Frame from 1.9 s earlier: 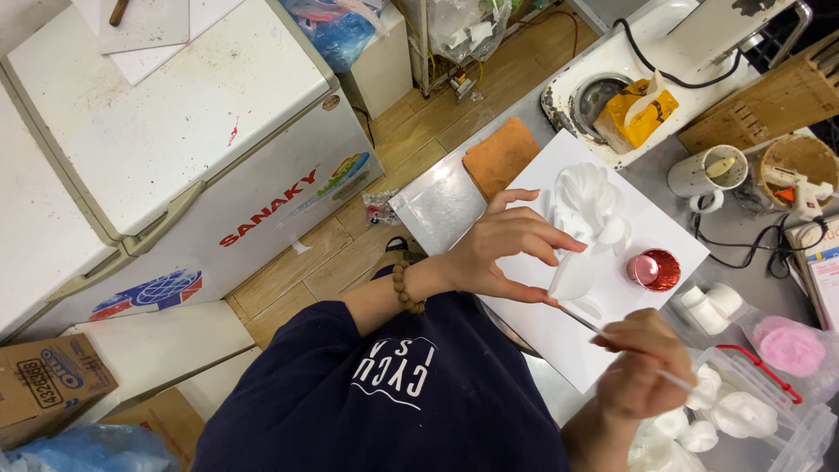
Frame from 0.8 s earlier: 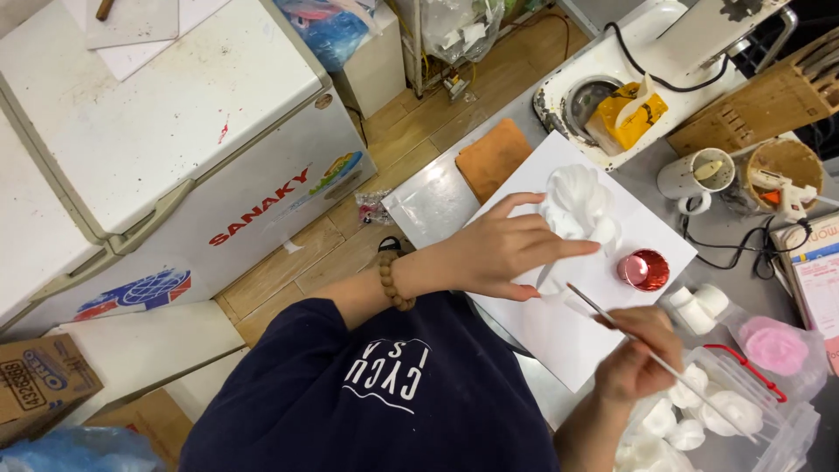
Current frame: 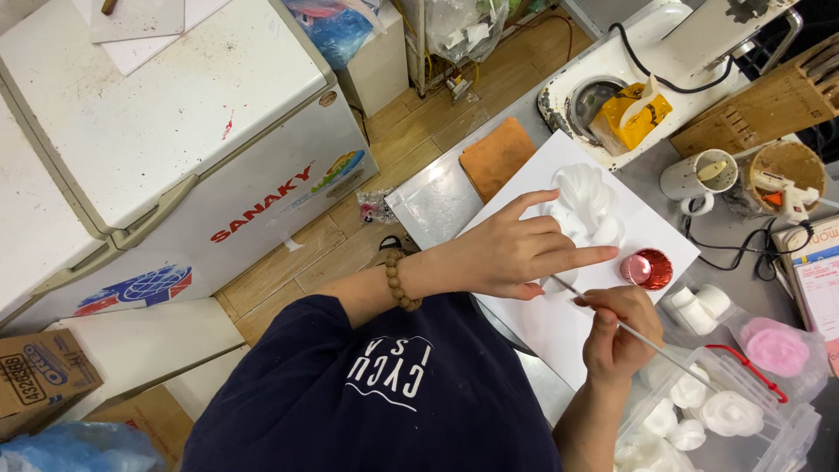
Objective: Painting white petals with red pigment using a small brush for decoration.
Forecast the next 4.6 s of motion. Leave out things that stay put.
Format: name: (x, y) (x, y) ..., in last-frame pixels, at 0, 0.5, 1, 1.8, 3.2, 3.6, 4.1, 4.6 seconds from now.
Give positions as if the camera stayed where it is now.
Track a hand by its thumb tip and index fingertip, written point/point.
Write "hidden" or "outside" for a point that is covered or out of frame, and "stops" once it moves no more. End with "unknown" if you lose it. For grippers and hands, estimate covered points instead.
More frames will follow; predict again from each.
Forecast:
small white-handled paintbrush: (633, 332) (633, 330) (655, 299) (635, 316) (605, 284) (605, 283) (606, 282) (594, 284)
layered white petal piece: (558, 281) (557, 280) (563, 280) (601, 287) (577, 248) (575, 247) (577, 247) (558, 255)
left hand: (541, 291)/(614, 249) (541, 285)/(613, 243) (542, 295)/(610, 244) (543, 200)/(546, 197) (561, 242)/(553, 243) (561, 244)/(553, 244) (565, 265)/(560, 252) (557, 250)/(563, 231)
right hand: (605, 301)/(596, 295) (607, 299)/(596, 289) (676, 312)/(659, 280) (619, 296)/(617, 289) (584, 259)/(589, 255) (583, 259)/(587, 256) (584, 258)/(593, 253) (567, 262)/(576, 258)

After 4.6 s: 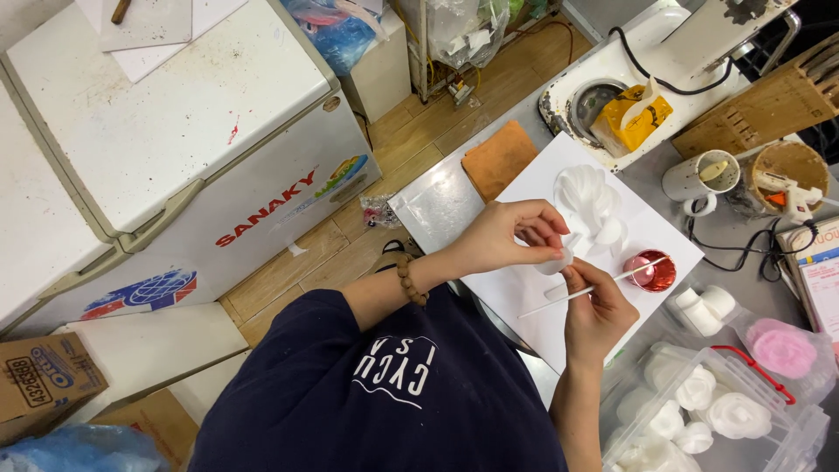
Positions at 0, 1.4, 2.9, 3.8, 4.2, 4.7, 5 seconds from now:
small white-handled paintbrush: (594, 287) (599, 308) (652, 337) (625, 289) (609, 285) (626, 297) (629, 308)
layered white petal piece: (557, 258) (556, 268) hidden (586, 266) (585, 293) (595, 279) (602, 288)
left hand: (556, 254)/(562, 234) (541, 291)/(571, 249) (559, 201)/(570, 189) (579, 259)/(582, 240) (568, 274)/(586, 272) (568, 279)/(578, 268) (570, 295)/(581, 289)
right hand: (567, 265)/(575, 261) (578, 283)/(593, 280) (666, 323)/(641, 289) (609, 265)/(603, 252) (630, 308)/(603, 289) (632, 295)/(618, 273) (606, 307)/(630, 269)

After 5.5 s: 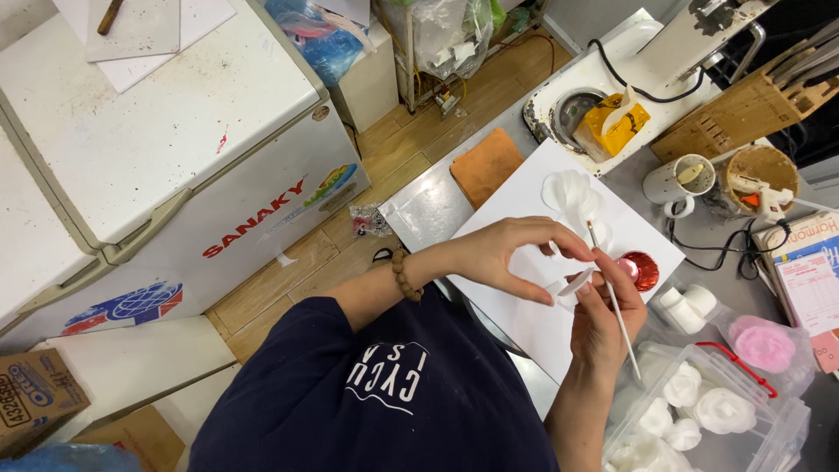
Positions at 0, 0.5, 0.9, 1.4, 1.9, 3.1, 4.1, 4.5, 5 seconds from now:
small white-handled paintbrush: (613, 300) (605, 299) (601, 297) (683, 329) (674, 289) (632, 332) (669, 335) (583, 300) (600, 295)
layered white petal piece: (575, 282) (561, 282) (556, 279) (522, 255) (490, 238) (543, 287) (528, 271) (541, 275) (550, 263)
left hand: (549, 303)/(581, 259) (537, 297)/(571, 256) (535, 293)/(563, 251) (497, 265)/(524, 220) (471, 255)/(487, 204) (514, 299)/(546, 245) (506, 288)/(518, 249) (518, 298)/(537, 251) (531, 258)/(543, 239)
right hand: (584, 284)/(601, 254) (566, 282)/(595, 246) (560, 279)/(591, 244) (704, 303)/(693, 266) (667, 270)/(656, 274) (630, 347)/(604, 310) (714, 360)/(657, 325) (563, 296)/(563, 294) (566, 272)/(575, 284)

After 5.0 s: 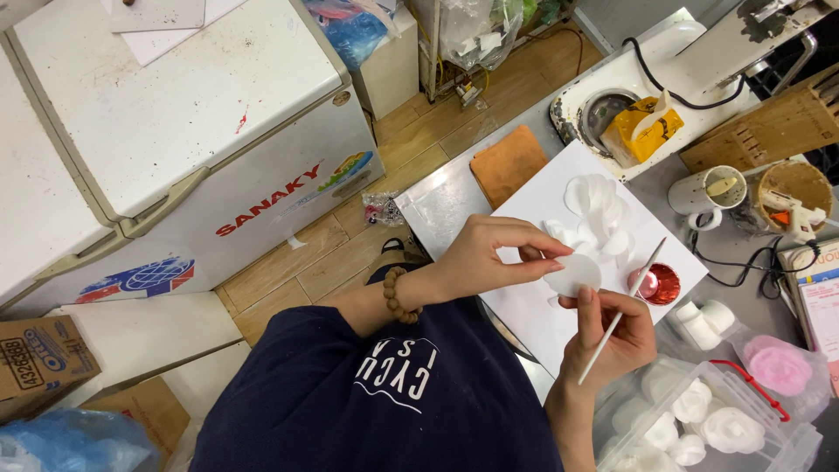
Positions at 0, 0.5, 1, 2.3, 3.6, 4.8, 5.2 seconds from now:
small white-handled paintbrush: (621, 311) (616, 303) (613, 305) (716, 301) (694, 351) (723, 324) (632, 322)
layered white petal piece: (572, 275) (577, 276) (573, 290) (547, 278) (558, 310) (539, 264) (547, 270)
left hand: (553, 270)/(567, 251) (558, 295)/(565, 281) (546, 312)/(563, 292) (523, 293)/(544, 246) (533, 322)/(567, 273) (515, 278)/(581, 237) (523, 279)/(621, 244)
right hand: (587, 285)/(595, 298) (583, 287)/(591, 289) (598, 297)/(592, 294) (707, 284)/(690, 288) (686, 353)/(667, 330) (712, 301)/(694, 301) (610, 298)/(605, 287)

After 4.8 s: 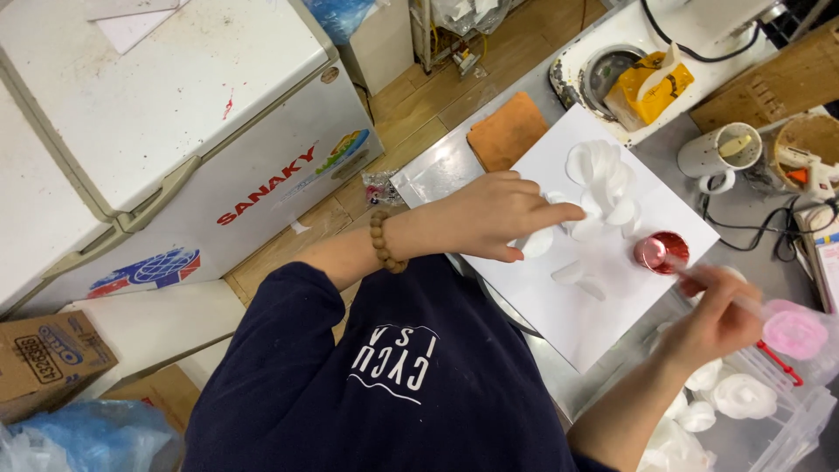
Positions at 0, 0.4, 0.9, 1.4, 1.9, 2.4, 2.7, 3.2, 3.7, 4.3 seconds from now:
small white-handled paintbrush: (734, 296) (635, 299) (618, 307) (648, 305) (618, 302) (620, 288) (623, 280) (675, 313) (662, 307) (634, 289)
layered white petal piece: (537, 241) (546, 248) (558, 258) (572, 270) (579, 277) (609, 260) (604, 264) hidden hidden (612, 258)
left hand: (514, 257)/(581, 211) (522, 257)/(623, 218) (524, 256)/(624, 222) (551, 278)/(644, 236) (558, 295)/(633, 236) (581, 248)/(588, 222) (592, 260)/(595, 253) (553, 239)/(572, 220) (562, 226)/(608, 209) (592, 279)/(643, 251)
right hand: (722, 273)/(704, 274) (611, 274)/(607, 264) (599, 283)/(594, 275) (661, 279)/(653, 265) (591, 283)/(600, 282) (605, 279)/(612, 281) (601, 269)/(610, 270) (683, 304)/(674, 304) (664, 297)/(655, 298) (638, 279)/(618, 274)

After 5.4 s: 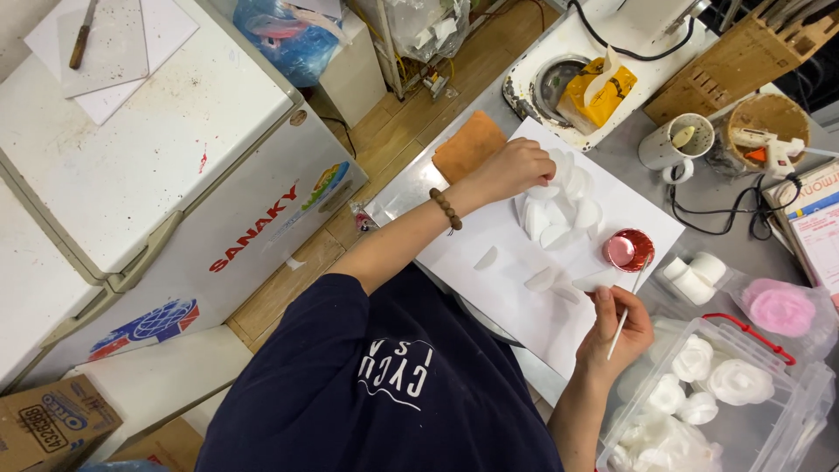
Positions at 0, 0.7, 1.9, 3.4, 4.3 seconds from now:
small white-handled paintbrush: (628, 307) (607, 264) (602, 265) (597, 265) (586, 267)
layered white petal piece: (596, 281) (568, 241) (564, 236) (545, 249) (544, 274)
left hand: (546, 180)/(542, 177) (546, 214)/(531, 212) (555, 251)/(547, 241) (547, 239)/(548, 221) (546, 263)/(553, 251)
right hand: (606, 292)/(608, 288) (581, 249)/(584, 249) (570, 244)/(575, 245) (557, 253)/(570, 249) (559, 268)/(570, 267)

